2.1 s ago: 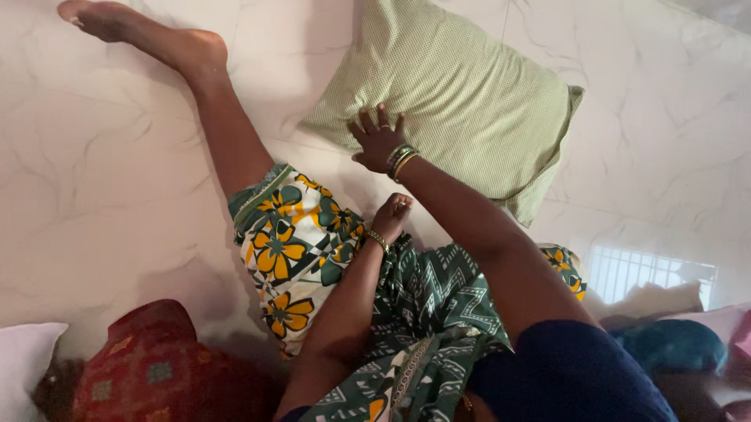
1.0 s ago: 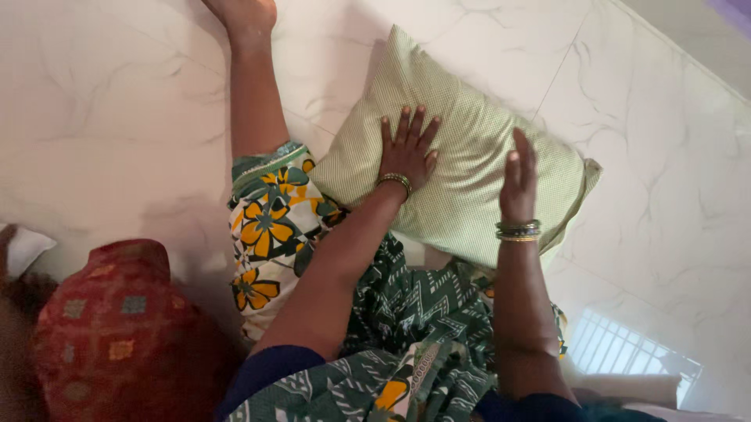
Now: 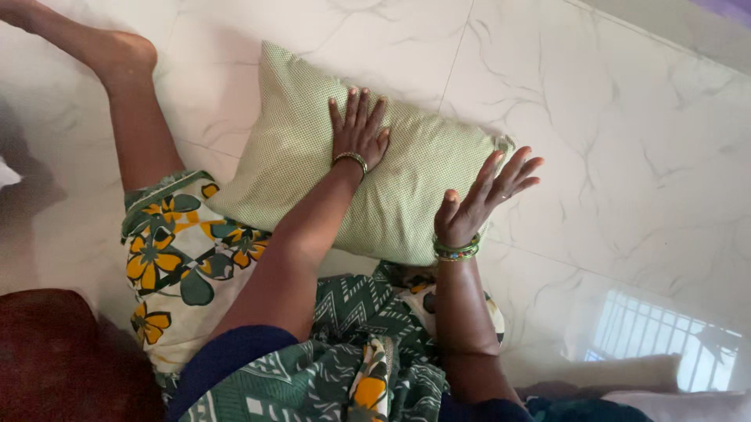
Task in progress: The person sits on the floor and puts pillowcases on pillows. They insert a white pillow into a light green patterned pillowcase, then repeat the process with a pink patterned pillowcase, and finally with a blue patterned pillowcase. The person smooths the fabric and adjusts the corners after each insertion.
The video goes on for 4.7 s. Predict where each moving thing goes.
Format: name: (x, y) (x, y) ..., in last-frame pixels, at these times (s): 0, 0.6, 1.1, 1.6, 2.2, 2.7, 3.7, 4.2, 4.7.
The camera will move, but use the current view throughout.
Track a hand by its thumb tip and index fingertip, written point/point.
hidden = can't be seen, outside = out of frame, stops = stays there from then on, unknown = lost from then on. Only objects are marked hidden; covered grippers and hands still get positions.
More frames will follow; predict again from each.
pillow in light green checked cover: (364, 164) (395, 150) (483, 146) (475, 145) (516, 191) (579, 246) (532, 264) stops
white pillow: hidden (98, 112) (86, 122) (105, 91) (347, 157) (383, 150) (351, 173) (334, 133) (334, 133)
light green checked pillowcase: hidden (4, 112) outside (25, 87) (381, 154) (388, 152) (365, 163) (358, 159) (358, 176)
left hand: (387, 132)/(380, 100) (296, 117)/(286, 71) (135, 70)/(37, 58) (126, 127)/(112, 107) (337, 235)/(344, 219) (357, 229)/(363, 215) (343, 238)/(346, 225) (336, 219)/(335, 203) (332, 202)/(329, 202)
right hand: (452, 196)/(497, 160) (450, 151)/(475, 128) (529, 172)/(565, 164) (432, 154)/(451, 128) (480, 173)/(503, 161) (557, 230)/(579, 217) (408, 211)/(426, 196) (373, 226)/(376, 209) (389, 227)/(392, 211)

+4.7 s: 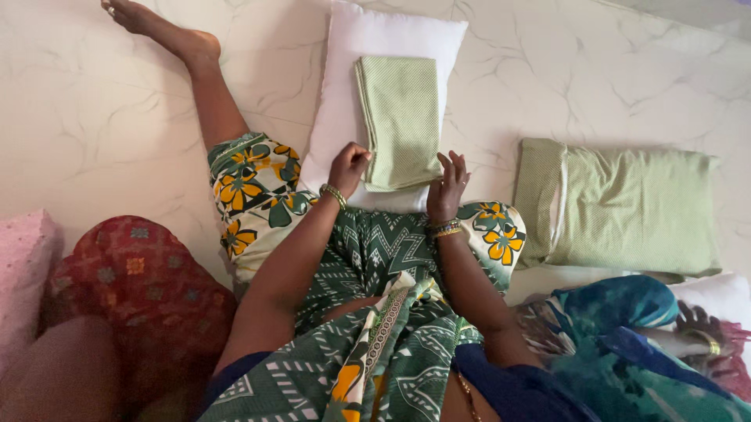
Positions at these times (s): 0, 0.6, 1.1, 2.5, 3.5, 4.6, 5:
light green checked pillowcase: (399, 122) (370, 128) (357, 146) (379, 154) (385, 178) (362, 96) (359, 116)
left hand: (369, 155)/(365, 156) (268, 153)/(271, 157) (249, 140)/(256, 137) (369, 161)/(379, 176) (399, 189)/(388, 188) (310, 144)/(322, 138) (294, 146)/(310, 152)
right hand: (436, 176)/(439, 158) (468, 154)/(461, 155) (436, 166)/(451, 144) (404, 171)/(401, 159) (431, 156)/(418, 142) (450, 142)/(438, 142) (456, 144)/(444, 139)

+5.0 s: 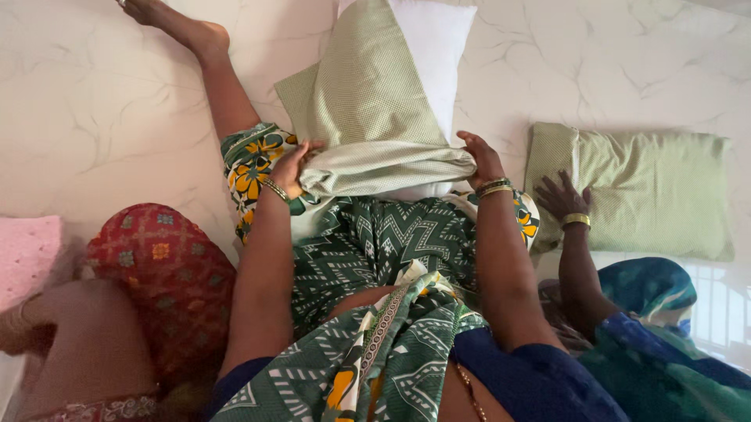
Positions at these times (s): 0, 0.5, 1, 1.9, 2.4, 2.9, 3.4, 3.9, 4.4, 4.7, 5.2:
white pillow: (428, 70) (428, 70) (428, 70) (414, 62) (620, 71) (482, 56) (479, 29) (437, 31) (429, 35) (416, 34) outside
light green checked pillowcase: (370, 111) (366, 110) (367, 127) (229, 61) (280, 26) (283, 66) (288, 98) (260, 77) (275, 96) (270, 100) (302, 106)
left hand: (303, 142)/(320, 148) (320, 176)/(316, 163) (340, 198)/(340, 193) outside (297, 84)/(283, 68) (332, 109)/(325, 91) (382, 163)/(354, 121) (342, 146)/(324, 134) (370, 183)/(371, 168) (325, 133)/(332, 128) (277, 49)/(275, 34)
right hand: (469, 141)/(457, 135) (437, 162)/(438, 151) (461, 122)/(454, 118) (482, 96)/(490, 82) (621, 125)/(636, 110) (529, 103)/(548, 83) (454, 105)/(482, 108) (367, 158)/(355, 145) (360, 138)/(353, 140) (350, 160)/(351, 157) (376, 123)/(379, 96)

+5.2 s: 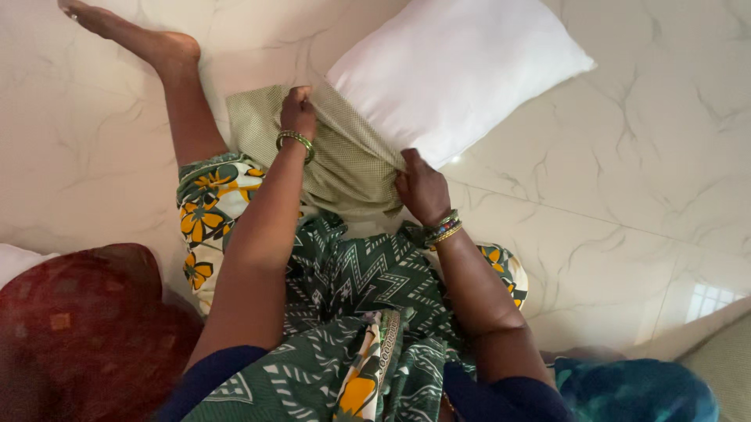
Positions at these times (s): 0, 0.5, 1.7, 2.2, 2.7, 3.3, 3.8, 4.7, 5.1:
white pillow: (452, 73) (457, 71) (390, 74) (418, 100) (482, 163) (519, 180) (491, 168) (457, 175) (410, 189)
light green checked pillowcase: (329, 152) (345, 159) (385, 176) (357, 206) (330, 111) (372, 155) (367, 95) (357, 113) (370, 83)
left hand: (307, 100)/(307, 86) (318, 84)/(313, 66) (339, 112)/(346, 105) (325, 125)/(322, 127) (388, 83)/(409, 59) (405, 173)/(421, 161) (387, 179)/(381, 161) (400, 215)/(400, 210) (319, 154)/(330, 145)
right hand: (400, 173)/(404, 150) (419, 169)/(419, 169) (461, 137)/(460, 135) (413, 184)/(411, 183) (361, 229)/(356, 209) (450, 154)/(463, 141) (434, 186)/(428, 158) (419, 149)/(418, 131) (494, 117)/(478, 107)

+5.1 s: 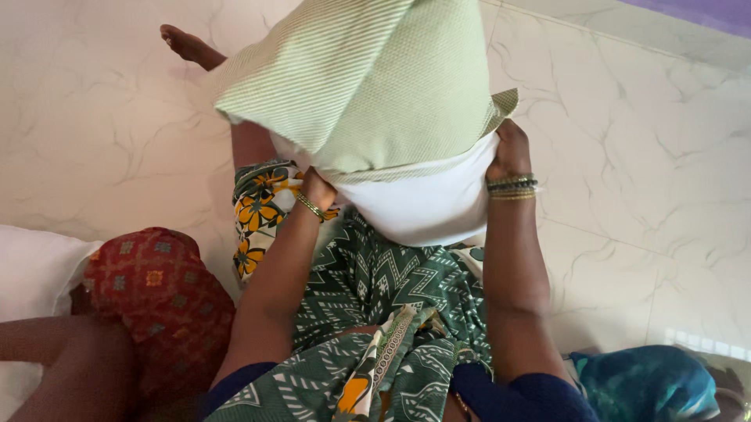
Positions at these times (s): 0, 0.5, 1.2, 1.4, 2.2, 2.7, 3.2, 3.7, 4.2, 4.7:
white pillow: (411, 188) (425, 160) (424, 157) (429, 152) (432, 172) (429, 153) (436, 163) (459, 189) (401, 201) (403, 179)
light green checked pillowcase: (375, 82) (412, 66) (392, 66) (395, 66) (372, 97) (388, 65) (338, 75) (359, 97) (446, 99) (419, 79)
left hand: (324, 151)/(336, 143) (376, 153)/(372, 142) (353, 124)/(352, 116) (381, 150)/(383, 139) (384, 226)/(368, 208) (390, 212)/(391, 192) (388, 135)/(382, 95) (421, 181)/(440, 167) (503, 228)/(516, 221) (363, 138)/(358, 132)
right hand: (497, 116)/(482, 107) (466, 153)/(486, 132) (407, 171)/(394, 147) (380, 192)/(392, 147) (471, 148)/(476, 129) (457, 150)/(467, 138) (392, 189)/(380, 161) (381, 192)/(387, 162) (460, 164)/(462, 148) (459, 144)/(460, 136)

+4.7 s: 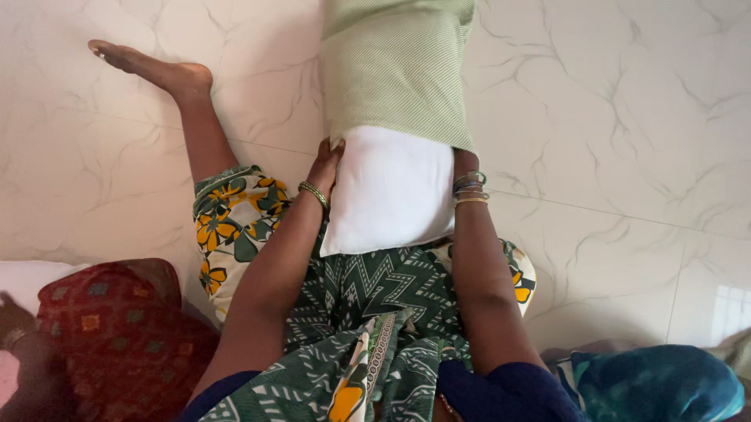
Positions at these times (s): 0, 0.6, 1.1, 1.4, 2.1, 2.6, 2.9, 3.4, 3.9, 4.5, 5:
white pillow: (390, 176) (403, 197) (411, 142) (401, 206) (363, 163) (304, 173) (333, 168) (425, 154) (425, 154) (425, 154) (488, 170)
light green checked pillowcase: (397, 70) (391, 78) (404, 131) (397, 104) (367, 86) (351, 94) (377, 89) (388, 93) (412, 90) (412, 91) (412, 114)
left hand: (343, 139)/(340, 132) (372, 167)/(363, 158) (415, 277)/(424, 261) (359, 199)/(357, 188) (394, 200)/(418, 181) (389, 147)/(402, 122) (416, 168)/(433, 152) (316, 161)/(301, 150) (364, 180)/(357, 180) (358, 167)/(357, 163) (404, 243)/(405, 239)
right hand: (446, 133)/(447, 124) (378, 172)/(382, 143) (412, 149)/(417, 128) (394, 167)/(389, 146) (421, 158)/(426, 123) (375, 220)/(368, 204) (450, 164)/(451, 157) (417, 156)/(420, 151) (376, 177)/(364, 162) (381, 171)/(368, 166) (387, 171)/(384, 160)

